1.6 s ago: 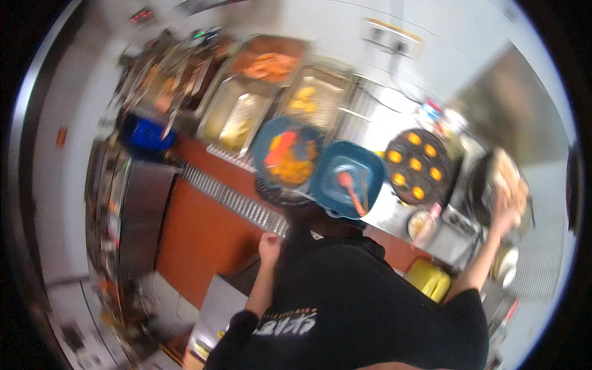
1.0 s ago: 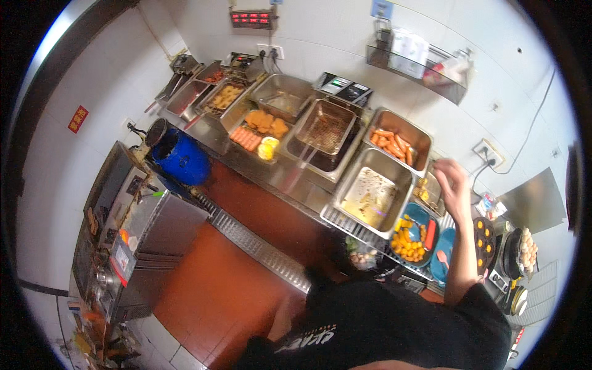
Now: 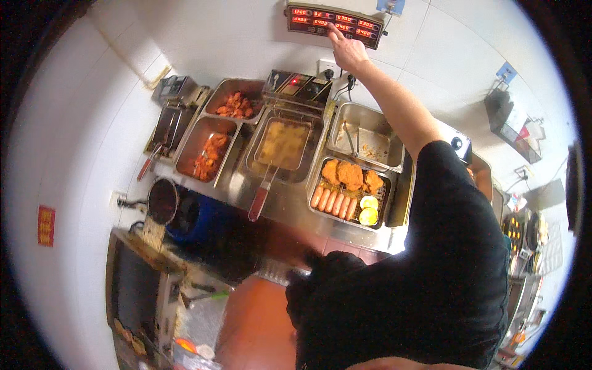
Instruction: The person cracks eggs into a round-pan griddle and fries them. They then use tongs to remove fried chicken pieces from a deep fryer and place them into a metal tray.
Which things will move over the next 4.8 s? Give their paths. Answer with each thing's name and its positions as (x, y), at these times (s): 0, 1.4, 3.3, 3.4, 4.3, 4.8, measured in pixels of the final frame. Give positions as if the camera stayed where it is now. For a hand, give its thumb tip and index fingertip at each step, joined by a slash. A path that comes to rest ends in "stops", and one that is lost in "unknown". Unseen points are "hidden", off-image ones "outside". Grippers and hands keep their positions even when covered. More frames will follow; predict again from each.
metal tongs: (352, 139) (358, 126) (289, 141) (291, 141) (295, 144) (309, 141)
left hand: (290, 314)/(289, 314) (266, 195)/(263, 198) (272, 192)/(268, 195) (272, 192)/(268, 195) (270, 187)/(268, 189) (269, 186)/(268, 189)
right hand: (340, 49)/(333, 31) (357, 130)/(363, 132) (302, 151)/(303, 145) (303, 151)/(304, 146) (311, 147)/(309, 145) (318, 144)/(319, 141)

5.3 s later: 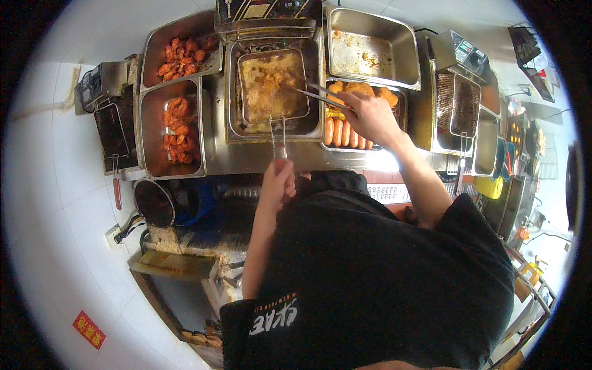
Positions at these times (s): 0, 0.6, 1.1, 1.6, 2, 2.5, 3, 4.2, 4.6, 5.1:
metal tongs: (316, 93) (323, 87) (367, 70) (375, 61) (329, 83) (299, 76) (306, 89) (297, 82) (337, 74) (391, 63)
small fried chicken piece: hidden (270, 80) (309, 50) (342, 45) (341, 50) stops
long fried chicken piece: hidden hidden hidden hidden hidden hidden hidden (265, 84) (292, 64) (361, 66)
left hand: (290, 161)/(288, 168) (291, 159)/(290, 165) (288, 160)/(287, 164) (293, 163)/(288, 167) (293, 172)/(288, 173) (293, 174)/(286, 175) (292, 170)/(288, 171) (291, 171)/(286, 173) (288, 167)/(283, 168) (294, 171)/(288, 172)
right hand: (345, 108)/(342, 96) (359, 104)/(352, 98) (401, 102)/(394, 95) (390, 79)/(393, 76) (362, 98)/(358, 84) (328, 91)/(327, 85) (332, 94)/(324, 78) (326, 85)/(319, 74) (376, 89)/(368, 86) (407, 84)/(411, 76)

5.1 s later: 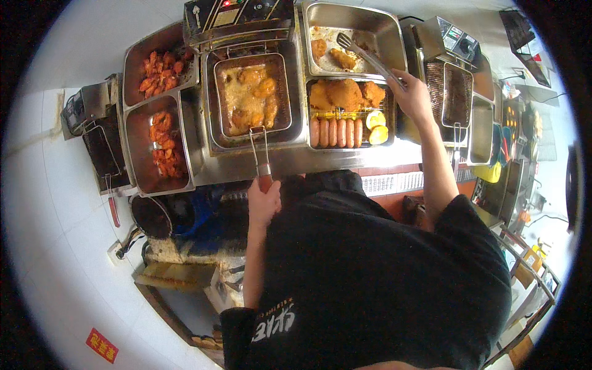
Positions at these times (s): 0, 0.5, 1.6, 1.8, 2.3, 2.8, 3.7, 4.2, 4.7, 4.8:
metal tongs: (371, 59) (289, 117) (280, 90) (276, 97) (339, 76) (377, 53) (274, 89) (255, 71) (272, 110) (268, 117)
fried chicken drumstick: hidden hidden (254, 102) (248, 110) (288, 64) (341, 53) stops
left hand: (278, 182)/(272, 183) (274, 189)/(269, 190) (268, 184)/(262, 183) (267, 184)/(262, 184) (271, 188)/(266, 189) (276, 187)/(271, 187) (272, 183)/(267, 183) (274, 192)/(268, 191) (267, 187)/(262, 186) (268, 188)/(263, 185)
right hand: (390, 80)/(394, 70) (332, 109)/(311, 99) (309, 89)/(306, 81) (309, 96)/(307, 92) (376, 95)/(369, 91) (390, 73)/(394, 67) (300, 80)/(301, 76) (282, 75)/(286, 72) (300, 109)/(300, 105) (292, 112)/(292, 108)

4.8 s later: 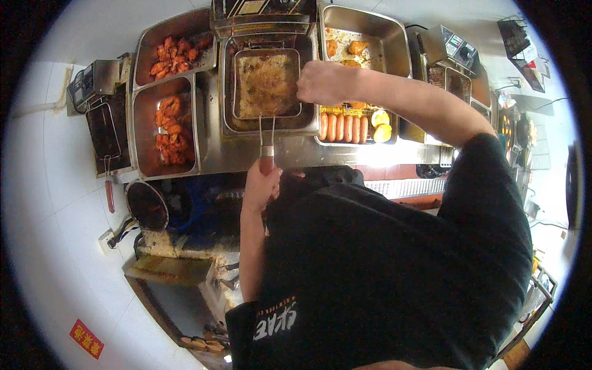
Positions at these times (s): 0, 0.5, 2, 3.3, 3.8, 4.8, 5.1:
metal tongs: (288, 97) (278, 68) (297, 67) (292, 60) (290, 90) (307, 77) (312, 91)
left hand: (280, 171)/(274, 168) (279, 172)/(273, 170) (282, 169)/(276, 169) (284, 166)/(278, 165) (281, 167)/(276, 164) (270, 156)/(274, 158) (275, 154)/(279, 158)
right hand: (311, 94)/(311, 91) (304, 52)/(305, 50) (329, 65)/(327, 61) (319, 62)/(317, 56) (315, 97)/(318, 91) (344, 92)/(340, 78) (351, 106)/(346, 90)

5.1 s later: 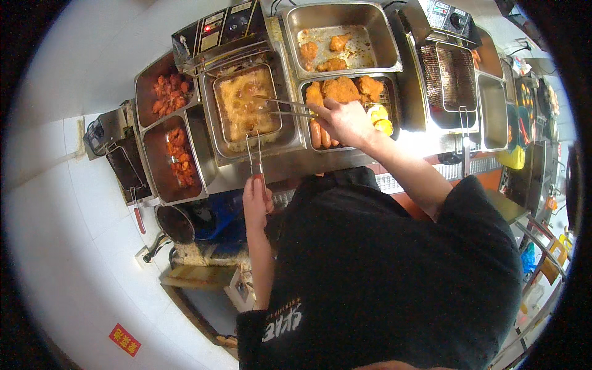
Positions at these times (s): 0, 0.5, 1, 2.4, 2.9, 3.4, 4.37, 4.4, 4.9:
metal tongs: (287, 108) (290, 105) (457, 91) (446, 86) stops
left hand: (258, 178)/(264, 180) (243, 181)/(260, 176) (276, 223)/(279, 223) (335, 252)/(333, 250) (319, 273)/(318, 270) (333, 287)/(333, 283) (410, 275)/(412, 271) (407, 277)/(410, 273) (407, 301)/(406, 298)
right hand: (320, 120)/(311, 105) (333, 124)/(325, 106) (455, 123)/(459, 120) (419, 214)/(420, 210) (388, 225)/(391, 222) (382, 214)/(381, 206) (346, 265)/(343, 260) (347, 270)/(344, 264) (349, 306)/(344, 303)

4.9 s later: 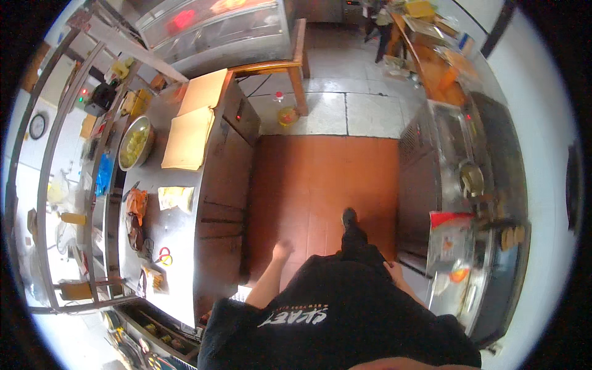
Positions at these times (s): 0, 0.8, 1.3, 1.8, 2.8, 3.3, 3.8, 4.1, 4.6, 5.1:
left hand: (291, 245)/(291, 244) (270, 199)/(271, 202) (238, 141)/(238, 144) (269, 166)/(280, 171) (339, 288)/(340, 285) (340, 321)/(342, 317) (364, 357)/(363, 354) outside stops
right hand: (383, 262)/(386, 263) (332, 102)/(332, 103) (328, 102)/(331, 105) (289, 84)/(299, 92) (242, 252)/(244, 249) outside outside outside outside outside

